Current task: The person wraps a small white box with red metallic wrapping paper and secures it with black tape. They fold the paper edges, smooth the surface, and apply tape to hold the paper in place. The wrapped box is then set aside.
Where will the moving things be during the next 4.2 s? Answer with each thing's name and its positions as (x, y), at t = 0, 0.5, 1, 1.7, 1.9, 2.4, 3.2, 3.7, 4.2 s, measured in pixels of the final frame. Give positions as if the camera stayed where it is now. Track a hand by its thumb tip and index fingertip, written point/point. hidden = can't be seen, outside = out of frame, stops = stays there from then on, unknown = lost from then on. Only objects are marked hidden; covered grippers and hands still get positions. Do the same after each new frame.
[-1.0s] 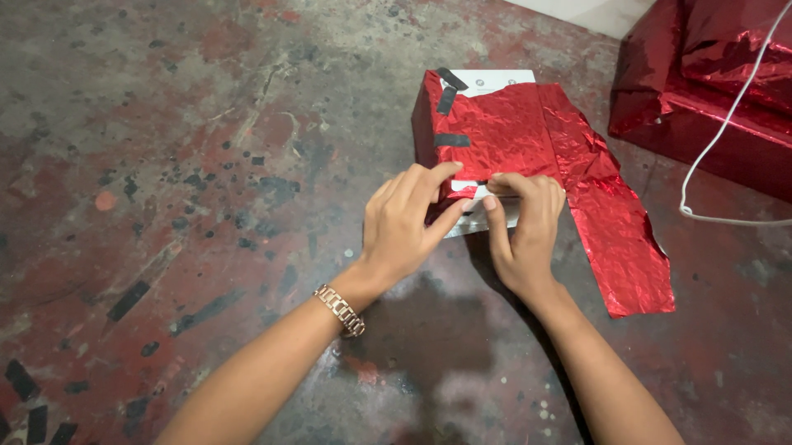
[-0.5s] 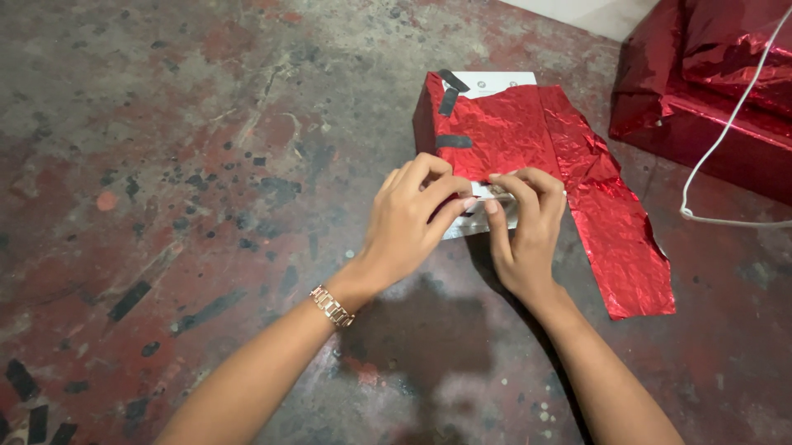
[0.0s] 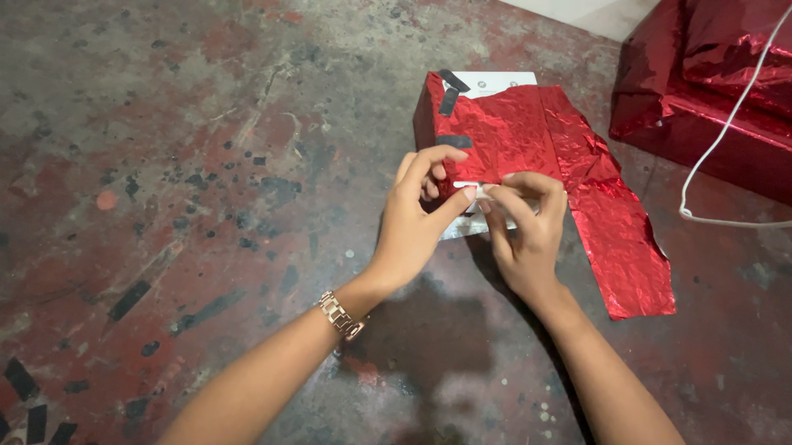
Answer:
white box partly wrapped in red foil: (486, 150) (486, 149) (486, 149) (486, 149) (485, 148) (487, 150) (476, 147) (477, 151) (468, 152)
left hand: (472, 193)/(462, 160) (469, 187)/(450, 167) (461, 209)/(463, 190) (451, 215)/(461, 189) (455, 208)/(442, 164) (453, 209)/(424, 152) (496, 273)/(514, 225) (499, 282)/(537, 258) (468, 239)/(515, 221)
right hand: (482, 203)/(491, 185) (478, 212)/(480, 192) (474, 214)/(484, 191) (498, 207)/(508, 188) (560, 192)/(577, 169) (575, 189)/(568, 171) (568, 185)/(574, 162) (561, 173)/(572, 138) (592, 151)/(563, 151)

